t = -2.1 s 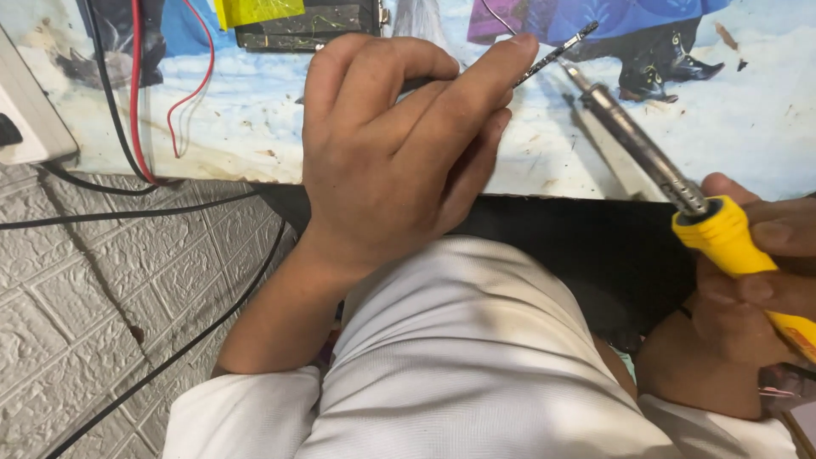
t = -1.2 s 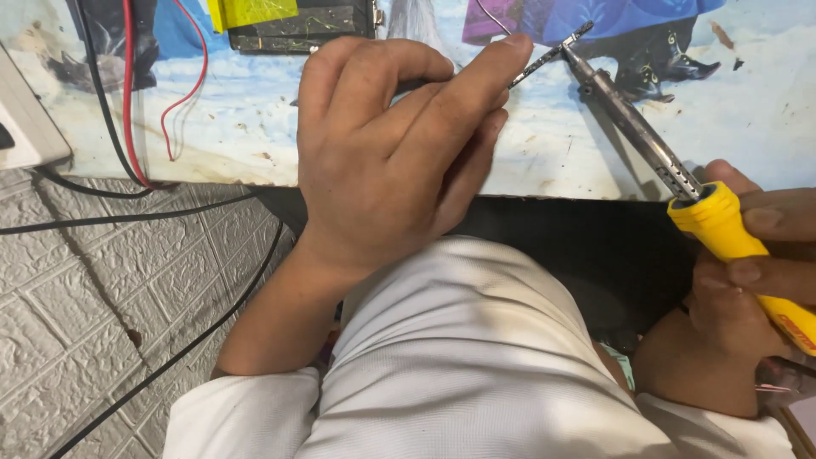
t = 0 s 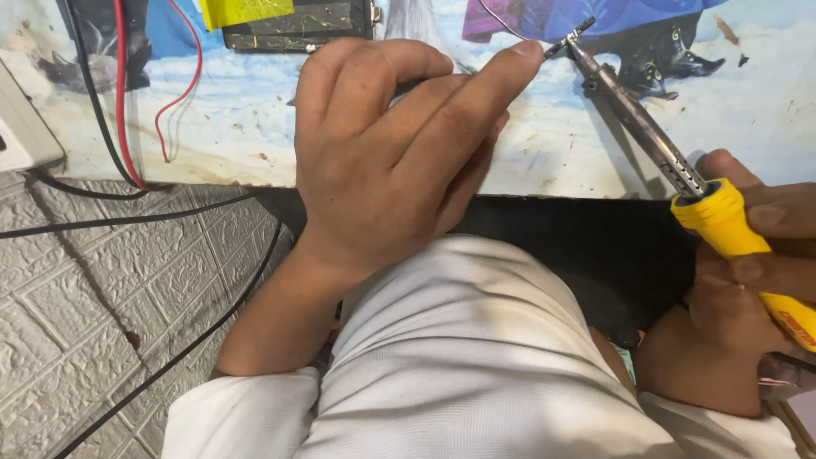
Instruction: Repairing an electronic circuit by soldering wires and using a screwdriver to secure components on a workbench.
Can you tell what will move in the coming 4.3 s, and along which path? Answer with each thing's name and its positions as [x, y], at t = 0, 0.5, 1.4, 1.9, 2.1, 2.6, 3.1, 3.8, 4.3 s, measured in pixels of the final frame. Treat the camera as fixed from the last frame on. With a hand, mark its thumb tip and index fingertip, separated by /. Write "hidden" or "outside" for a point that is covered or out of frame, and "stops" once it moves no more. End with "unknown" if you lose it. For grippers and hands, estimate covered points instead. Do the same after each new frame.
yellow-handled soldering iron: [701, 201] [700, 201] [693, 202] [696, 200] [783, 195] outside outside outside outside
narrow black circuit board strip: [549, 52] [548, 53] [550, 52] [544, 58] [544, 54] [548, 80] hidden hidden [427, 46]
black battery with yellow tape: [289, 22] [289, 22] [289, 22] [289, 22] [289, 22] [289, 22] [289, 22] [289, 22] outside
left hand: [497, 104]/[526, 51] [494, 101]/[523, 44] [499, 106]/[522, 47] [495, 109]/[519, 51] [497, 103]/[506, 43] [501, 96]/[489, 101] [475, 119]/[515, 59] [572, 428]/[594, 440] [319, 39]/outside
right hand: [710, 262]/[741, 273] [692, 257]/[741, 266] [691, 258]/[734, 271] [700, 221]/[731, 221] [772, 166]/[807, 269] outside outside outside outside

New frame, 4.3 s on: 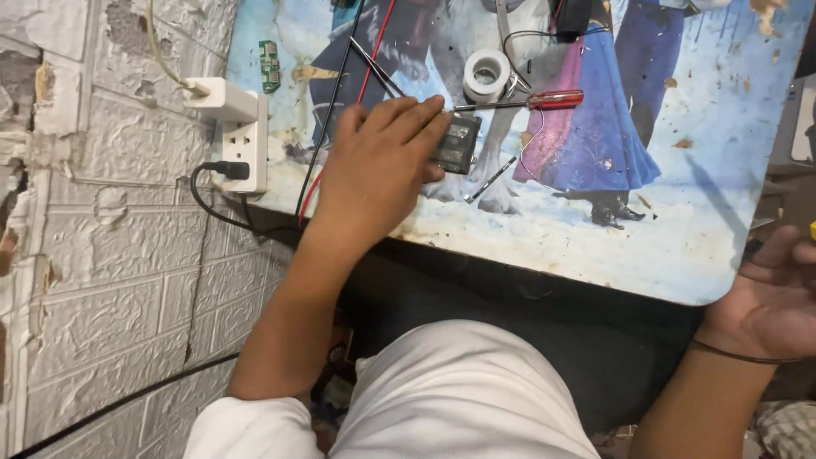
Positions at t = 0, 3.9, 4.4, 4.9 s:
black power plug with cord: [232, 170] [241, 169] [254, 170] [254, 170]
left hand: [436, 166]/[443, 114] [312, 327]/[310, 321] [344, 293]/[341, 268] [276, 253]/[260, 238]

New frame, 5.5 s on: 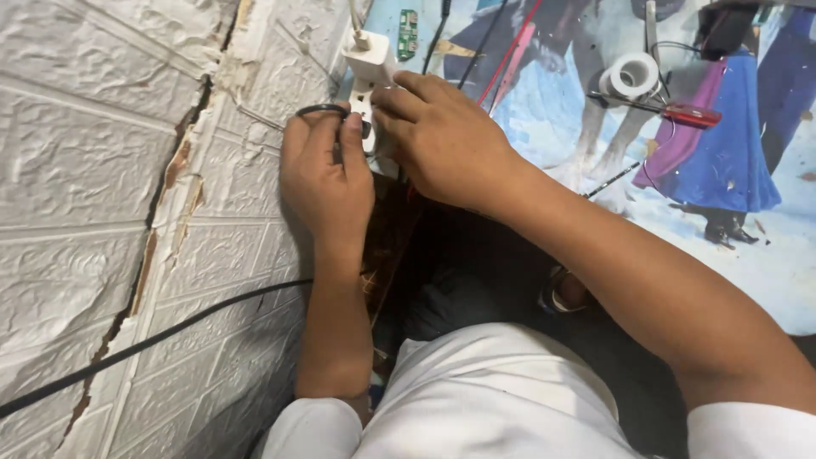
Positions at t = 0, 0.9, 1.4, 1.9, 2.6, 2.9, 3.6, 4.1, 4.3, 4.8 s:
black power plug with cord: [358, 126] [422, 124] [445, 141] stops
red-handled screwdriver: [660, 111] [660, 111] [660, 111] [660, 111] [668, 108] [695, 115] [743, 122] outside stops
white spool of solder wire: [630, 78] [630, 78] [630, 78] [630, 78] [630, 78] [619, 64] [661, 21] [767, 91] [771, 103] [750, 116]
left hand: [353, 117]/[352, 117] [427, 97]/[412, 96] [565, 142]/[567, 138] [594, 137]/[589, 138] [622, 113]/[607, 70] [628, 88]/[627, 43] [640, 47]/outside [765, 111]/[791, 57] [761, 108]/[787, 70] [770, 135]/[809, 57]
right hand: [389, 146]/[377, 115] [622, 314]/[614, 282] [812, 255]/outside [727, 167]/[722, 155] [693, 139]/[708, 103] [729, 130]/[735, 111] [762, 140]/[776, 117] [754, 158]/[738, 159] [720, 183]/[703, 176] [756, 148]/[729, 135]

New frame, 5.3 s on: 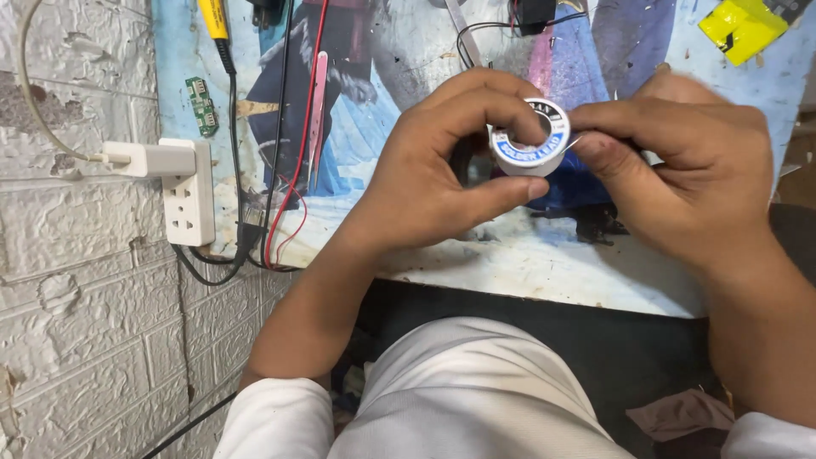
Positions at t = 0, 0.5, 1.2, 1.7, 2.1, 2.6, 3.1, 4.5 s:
white spool of solder wire: [529, 136] [558, 146] [534, 112] [572, 126] [549, 141] [555, 127] [552, 139] [556, 116]
left hand: [546, 187]/[539, 140] [544, 171]/[562, 159] [535, 140]/[517, 144] [547, 165]/[556, 137] [515, 134]/[528, 99] [536, 140]/[537, 120] [522, 135]/[548, 134] [542, 141]/[552, 108]
right hand: [576, 138]/[565, 126] [619, 127]/[607, 111] [566, 179]/[604, 134] [587, 137]/[630, 121] [602, 147]/[599, 149] [580, 131]/[582, 117] [558, 157]/[572, 150] [568, 137]/[576, 105]

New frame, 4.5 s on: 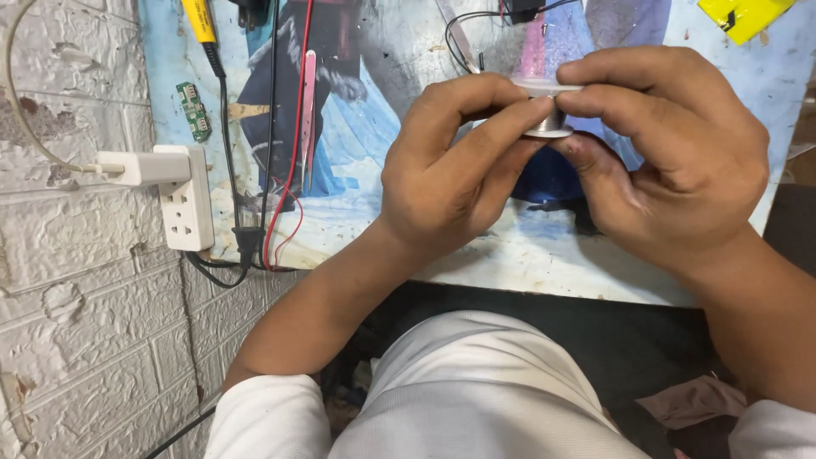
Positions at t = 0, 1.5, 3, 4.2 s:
white spool of solder wire: [544, 107] [548, 112] [482, 69] [527, 109]
left hand: [531, 134]/[539, 99] [512, 122]/[537, 84] [485, 93]/[478, 37] [542, 130]/[531, 78]
right hand: [558, 129]/[565, 95] [552, 140]/[584, 106] [557, 102]/[568, 113] [543, 145]/[560, 109]

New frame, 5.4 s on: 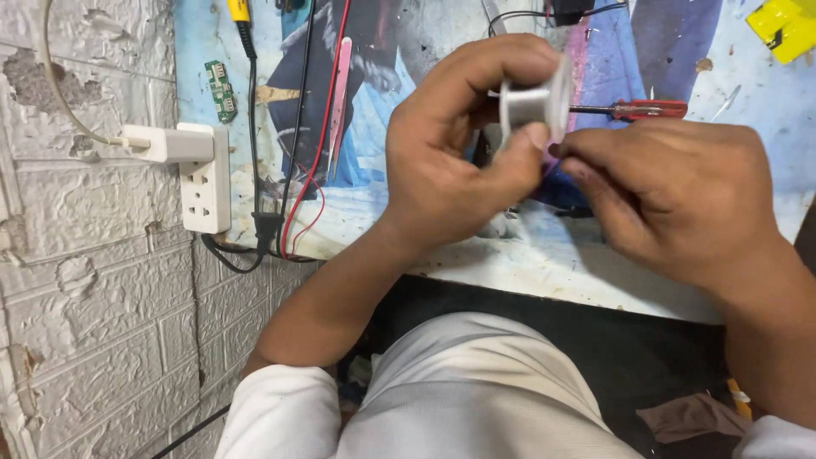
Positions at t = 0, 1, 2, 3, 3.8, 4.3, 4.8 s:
white spool of solder wire: [534, 105] [618, 178] [627, 170] [590, 133] [600, 162] [589, 152] [589, 152]
left hand: [537, 126]/[539, 66] [603, 201]/[631, 132] [592, 164]/[635, 152] [589, 165]/[611, 136] [576, 193]/[584, 162] [565, 179]/[586, 191] [564, 178]/[585, 189]
right hand: [574, 158]/[570, 146] [659, 117]/[656, 115] [662, 100]/[650, 104] [653, 139]/[663, 135] [666, 177]/[631, 176] [653, 182]/[632, 183] [620, 191]/[656, 207]

